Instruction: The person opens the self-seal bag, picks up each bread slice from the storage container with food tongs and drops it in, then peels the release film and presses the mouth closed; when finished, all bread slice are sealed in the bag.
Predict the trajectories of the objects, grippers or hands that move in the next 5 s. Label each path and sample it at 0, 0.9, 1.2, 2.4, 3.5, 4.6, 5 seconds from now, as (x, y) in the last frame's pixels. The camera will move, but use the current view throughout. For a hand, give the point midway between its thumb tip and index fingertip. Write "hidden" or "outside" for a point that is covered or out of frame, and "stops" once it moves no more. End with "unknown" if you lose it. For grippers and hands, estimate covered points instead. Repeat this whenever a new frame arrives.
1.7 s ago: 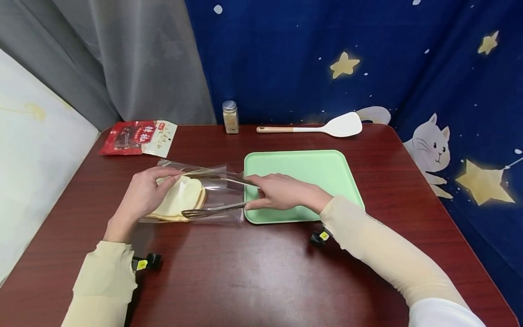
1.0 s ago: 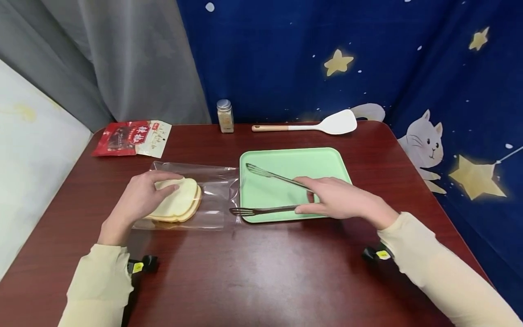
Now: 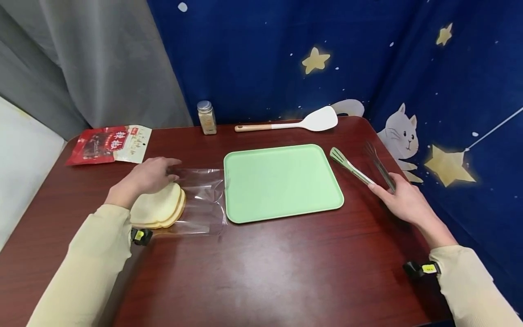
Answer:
metal food tongs: (376, 178) (373, 186) (372, 186) (368, 191) stops
clear self-seal bag with bread slices: (174, 203) (173, 198) (167, 194) (163, 179) (171, 156) (162, 158) (164, 160)
left hand: (174, 171) (161, 174) (151, 170) (129, 151) (122, 155) (94, 146) (104, 139)
right hand: (375, 180) (373, 196) (374, 193) (308, 181) (199, 139) (194, 132) (195, 134)

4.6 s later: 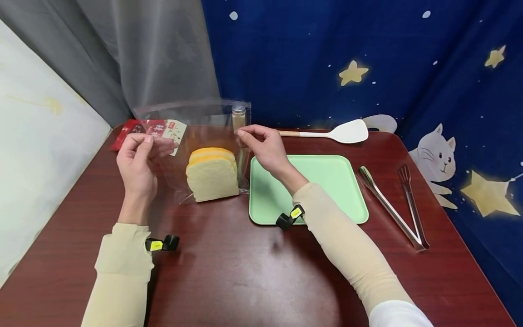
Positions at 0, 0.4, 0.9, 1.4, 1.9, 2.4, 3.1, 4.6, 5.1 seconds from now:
thin clear release film strip: hidden hidden hidden hidden hidden hidden hidden (194, 113) (228, 100)
left hand: (146, 138) (156, 132) (150, 125) (156, 127) (163, 130) (167, 135) (168, 134) (167, 129) (156, 129)
right hand: (232, 133) (233, 135) (227, 128) (149, 131) (150, 130) (156, 133) (160, 135) (198, 99) (236, 90)

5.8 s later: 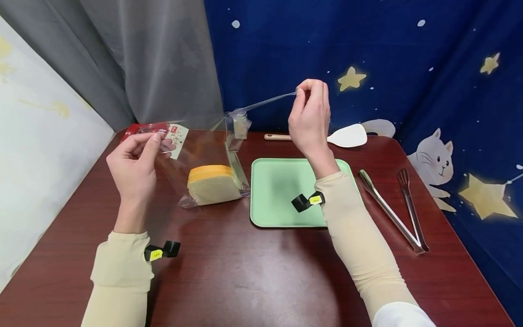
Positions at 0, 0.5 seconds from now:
thin clear release film strip: (268, 101) (282, 103)
right hand: (295, 89) (318, 88)

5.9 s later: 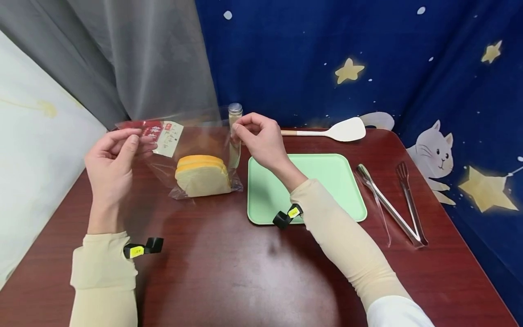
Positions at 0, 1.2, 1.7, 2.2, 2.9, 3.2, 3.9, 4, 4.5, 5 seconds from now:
clear self-seal bag with bread slices: (195, 157) (195, 163) (196, 164) (196, 167) (195, 167) (195, 167) (193, 168) stops
left hand: (132, 133) (132, 135) (126, 134) (124, 138) (126, 140) (126, 139) (122, 134) (123, 134) stops
right hand: (229, 127) (227, 118) (228, 119) (231, 119) (229, 119) (229, 119) (231, 120) (232, 119) (163, 113) (136, 152)

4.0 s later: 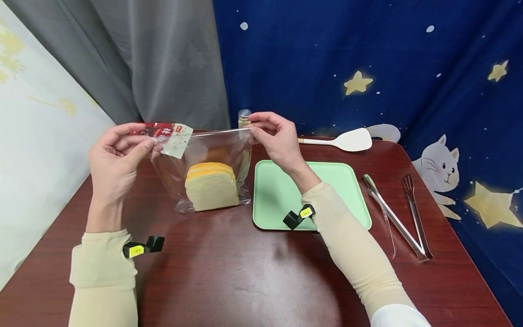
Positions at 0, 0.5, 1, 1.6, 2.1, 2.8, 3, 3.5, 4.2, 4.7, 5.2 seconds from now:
clear self-seal bag with bread slices: (206, 170) (207, 172) (204, 173) (205, 173) (204, 173) (203, 171) (205, 172) (195, 171) (192, 172) (197, 169) (198, 170)
left hand: (142, 134) (145, 134) (145, 134) (149, 136) (153, 138) (143, 137) (142, 138) (130, 138) (142, 159) (147, 180) (151, 165)
right hand: (245, 124) (182, 116) (153, 152) (159, 150) (176, 149) (213, 146) (223, 146) (251, 142) (225, 171) (231, 167) (234, 169)

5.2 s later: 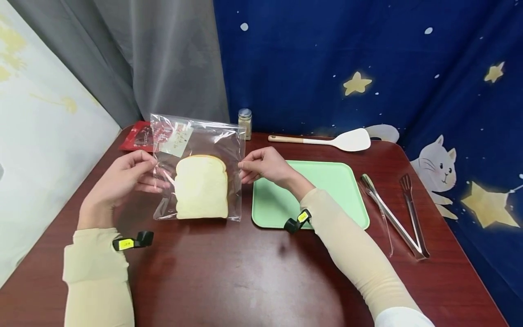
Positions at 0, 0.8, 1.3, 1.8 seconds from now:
clear self-seal bag with bread slices: (199, 170) (209, 194) stops
left hand: (152, 165) (175, 184) stops
right hand: (234, 168) (240, 188) stops

